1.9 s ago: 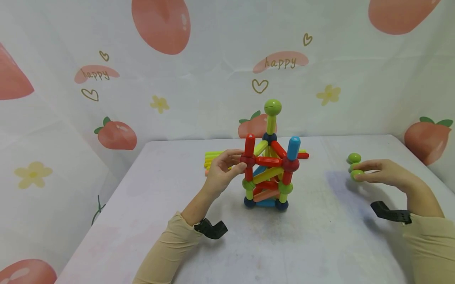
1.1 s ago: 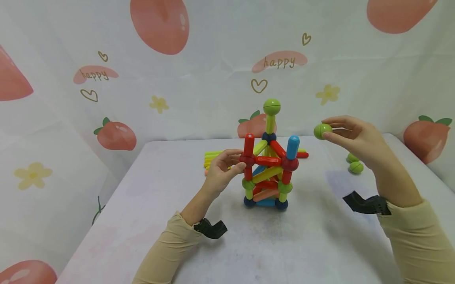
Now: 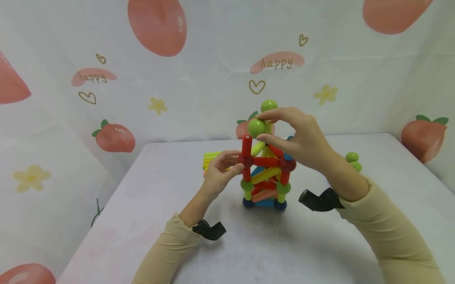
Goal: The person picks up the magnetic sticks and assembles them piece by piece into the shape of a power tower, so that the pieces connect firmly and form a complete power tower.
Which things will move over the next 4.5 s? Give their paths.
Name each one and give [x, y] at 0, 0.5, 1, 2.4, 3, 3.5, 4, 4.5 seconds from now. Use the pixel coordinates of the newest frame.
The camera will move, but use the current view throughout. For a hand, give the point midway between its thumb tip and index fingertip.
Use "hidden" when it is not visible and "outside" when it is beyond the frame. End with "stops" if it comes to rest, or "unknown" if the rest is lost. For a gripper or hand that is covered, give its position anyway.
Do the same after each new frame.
green magnetic ball: [257, 128] [249, 131] [245, 128] stops
green magnetic ball: [355, 166] [355, 166] [355, 166] [355, 166] [353, 168] [345, 170] [340, 161] [320, 133]
right hand: [260, 130] [250, 132] [244, 130] [352, 148] [358, 165] [351, 167] [341, 160] [322, 133]

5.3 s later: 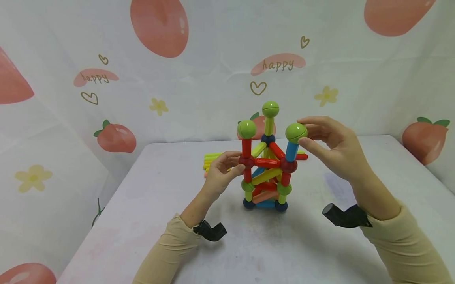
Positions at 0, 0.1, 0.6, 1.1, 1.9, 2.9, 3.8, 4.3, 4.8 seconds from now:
pink magnetic stick: [205, 175] [205, 175] [205, 175] [205, 175] [217, 176] [241, 134] [257, 135] stops
left hand: [241, 160] [241, 160] [238, 159] [220, 166] [209, 179] [231, 134] [236, 130] [245, 135] [245, 137]

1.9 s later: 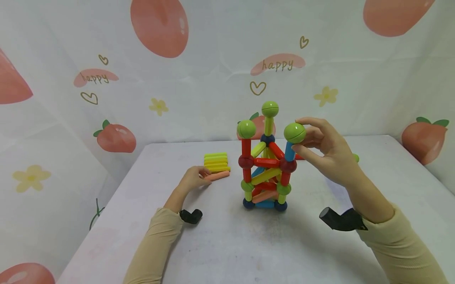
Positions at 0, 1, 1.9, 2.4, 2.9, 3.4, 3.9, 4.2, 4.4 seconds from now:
pink magnetic stick: [217, 176] [240, 134] [256, 135] stops
left hand: [209, 179] [231, 134] [235, 129] [244, 135] [244, 137] [225, 144] [217, 165] [214, 169] [212, 174]

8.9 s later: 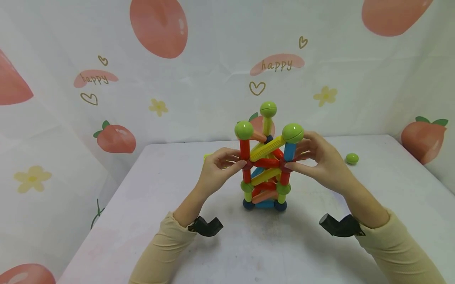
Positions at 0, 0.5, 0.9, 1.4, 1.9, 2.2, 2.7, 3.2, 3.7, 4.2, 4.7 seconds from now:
green magnetic ball: [244, 130] [268, 141] [280, 143] stops
green magnetic ball: [293, 133] [295, 119] [290, 115] stops
pink magnetic stick: [258, 136] [254, 145] [260, 149] stops
yellow magnetic stick: [267, 148] [282, 145] [286, 131] stops
yellow magnetic stick: [212, 167] [212, 167] [212, 167] [212, 167] [212, 167] [216, 165] [216, 167] [221, 157] [229, 134] [256, 129] [260, 131]
left hand: [242, 160] [257, 178] [248, 174] [217, 160] [210, 166] [207, 168] [207, 170] [212, 154] [219, 133] [237, 124] [247, 125]

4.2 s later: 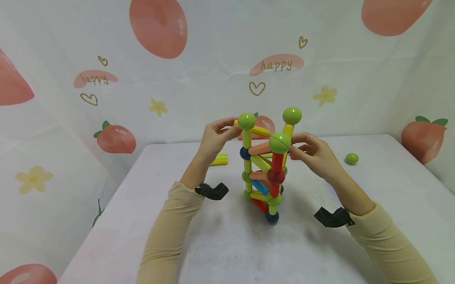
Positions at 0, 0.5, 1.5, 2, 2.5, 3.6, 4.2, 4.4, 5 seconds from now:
red magnetic stick: [295, 157] [295, 157] [295, 157] [295, 157] [295, 157] [295, 157] [300, 158] [300, 153] [302, 130]
left hand: [237, 124] [247, 126] [246, 125] [246, 128] [247, 149] [242, 155] stops
right hand: [288, 145] [288, 145] [288, 145] [288, 145] [288, 145] [303, 154] [304, 160] [302, 155] [307, 133]

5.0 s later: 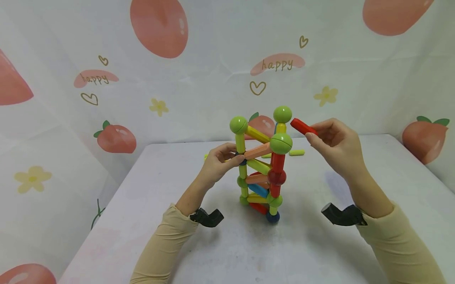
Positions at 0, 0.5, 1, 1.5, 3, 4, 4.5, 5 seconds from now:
green magnetic ball: [281, 143] [281, 143] [281, 143] [281, 143] [266, 146] [251, 144] [263, 145] [270, 145]
green magnetic ball: [282, 114] [282, 114] [282, 114] [282, 114] [277, 116] [273, 117] [284, 117] [290, 118]
pink magnetic stick: [259, 151] [259, 151] [259, 151] [259, 151] [248, 152] [238, 149] [248, 149] [254, 150]
yellow magnetic stick: [281, 129] [281, 129] [281, 129] [281, 129] [275, 157] [265, 148] [276, 146] [282, 147]
yellow magnetic stick: [258, 134] [258, 134] [258, 134] [258, 134] [250, 133] [245, 129] [254, 129] [260, 131]
red magnetic stick: [304, 129] [296, 131] [289, 129] [284, 127] [272, 130] [263, 130] [274, 129] [281, 130]
short green magnetic stick: [296, 152] [296, 152] [296, 152] [296, 152] [296, 152] [295, 148] [290, 106] [273, 100]
colorful magnetic stick tower: [262, 171] [262, 171] [262, 171] [262, 171] [257, 171] [253, 169] [261, 170] [267, 171]
left hand: [243, 154] [242, 154] [242, 154] [243, 154] [237, 153] [232, 148] [241, 149] [245, 149]
right hand: [308, 132] [301, 134] [291, 139] [279, 142] [298, 140] [298, 148] [294, 108] [281, 99]

